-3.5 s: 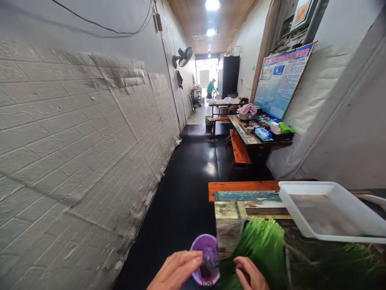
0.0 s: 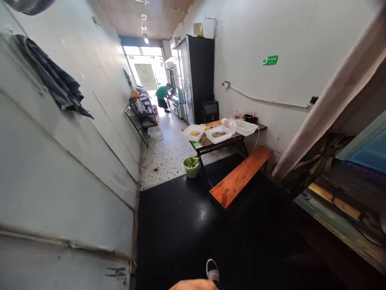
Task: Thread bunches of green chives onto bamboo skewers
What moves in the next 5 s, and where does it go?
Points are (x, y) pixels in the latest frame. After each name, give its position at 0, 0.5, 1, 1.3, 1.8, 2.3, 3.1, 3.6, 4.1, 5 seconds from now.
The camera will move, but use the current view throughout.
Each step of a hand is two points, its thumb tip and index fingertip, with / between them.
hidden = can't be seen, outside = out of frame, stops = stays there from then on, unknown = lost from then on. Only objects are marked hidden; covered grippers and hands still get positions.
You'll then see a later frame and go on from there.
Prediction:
white plastic tray: (194, 132) (194, 132) (194, 132) (194, 132) (191, 126) (188, 115) stops
skewer threaded with corn kernels: hidden hidden hidden hidden (187, 119) (189, 124) (193, 116) (190, 118) (189, 121) (187, 128)

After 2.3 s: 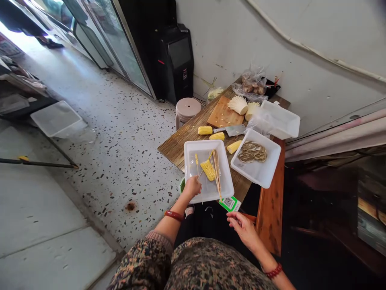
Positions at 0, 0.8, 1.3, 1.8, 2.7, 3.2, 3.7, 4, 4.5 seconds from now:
bunch of bamboo skewers: (217, 171) (217, 171) (217, 171) (217, 171) (217, 171) (216, 169) (220, 168) (204, 176) (206, 175)
skewer threaded with corn kernels: (197, 161) (219, 159) (214, 169) (209, 171) (195, 174) (209, 155) stops
left hand: (204, 181)/(202, 178) (227, 180)/(224, 177) (219, 165)/(220, 162) (209, 170)/(211, 168) (198, 166)/(202, 166) (190, 174)/(185, 171) (193, 179)/(189, 175) (195, 180)/(192, 176) (191, 182)/(189, 174)
right hand: (229, 217)/(226, 217) (231, 181)/(225, 181) (230, 198)/(221, 198) (225, 200)/(217, 207) (212, 197)/(207, 206) (215, 183)/(216, 173) (229, 187)/(224, 180) (216, 193)/(214, 185) (221, 182)/(217, 175)

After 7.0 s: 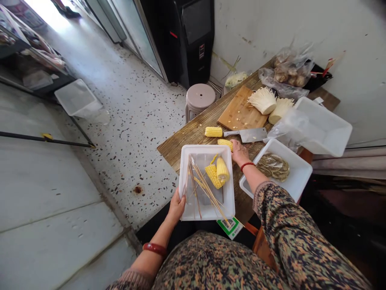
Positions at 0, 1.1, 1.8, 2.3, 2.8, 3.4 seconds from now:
white plastic tray: (207, 182) (203, 188) (205, 187) (224, 249) outside outside
left hand: (186, 195)/(185, 185) (180, 202)/(180, 189) (186, 206)/(186, 199) (191, 266)/(194, 243) outside outside
right hand: (230, 150)/(231, 142) (236, 168)/(241, 159) (255, 269)/(258, 252) outside outside outside

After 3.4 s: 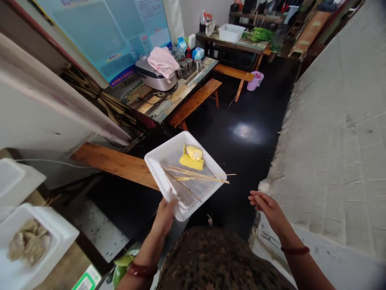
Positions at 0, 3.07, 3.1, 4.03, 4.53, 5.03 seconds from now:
white plastic tray: (185, 173) (261, 25) (261, 25) (267, 23) stops
thick piece of corn cob: (194, 152) (194, 152) (194, 152) (251, 40) (260, 22) (262, 23)
left hand: (179, 200)/(175, 190) (266, 29)/(263, 32) (267, 29)/(263, 32) unknown
right hand: (253, 195)/(249, 192) (307, 23)/(303, 31) (306, 22)/(302, 30) (296, 5)/(293, 10) (292, 4)/(289, 10) (283, 5)/(280, 11)

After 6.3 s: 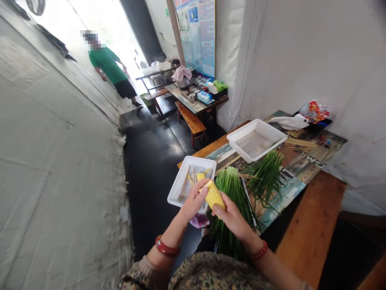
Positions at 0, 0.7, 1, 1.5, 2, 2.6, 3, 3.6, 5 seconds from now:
thick piece of corn cob: (214, 197) (198, 197) (191, 191) (195, 188) (193, 183) (193, 185) (194, 183) (196, 178) (207, 176)
left hand: (208, 188)/(212, 182) (193, 177)/(202, 177) (187, 174)/(196, 175) (189, 180)/(192, 180) (188, 177)/(187, 181) (187, 182)/(184, 183) (190, 179)/(186, 182) (197, 181)/(198, 180) (221, 199)/(220, 197)
right hand: (214, 203)/(212, 190) (200, 196)/(197, 195) (193, 191)/(192, 191) (195, 186)/(195, 190) (191, 185)/(194, 185) (192, 189)/(195, 184) unknown

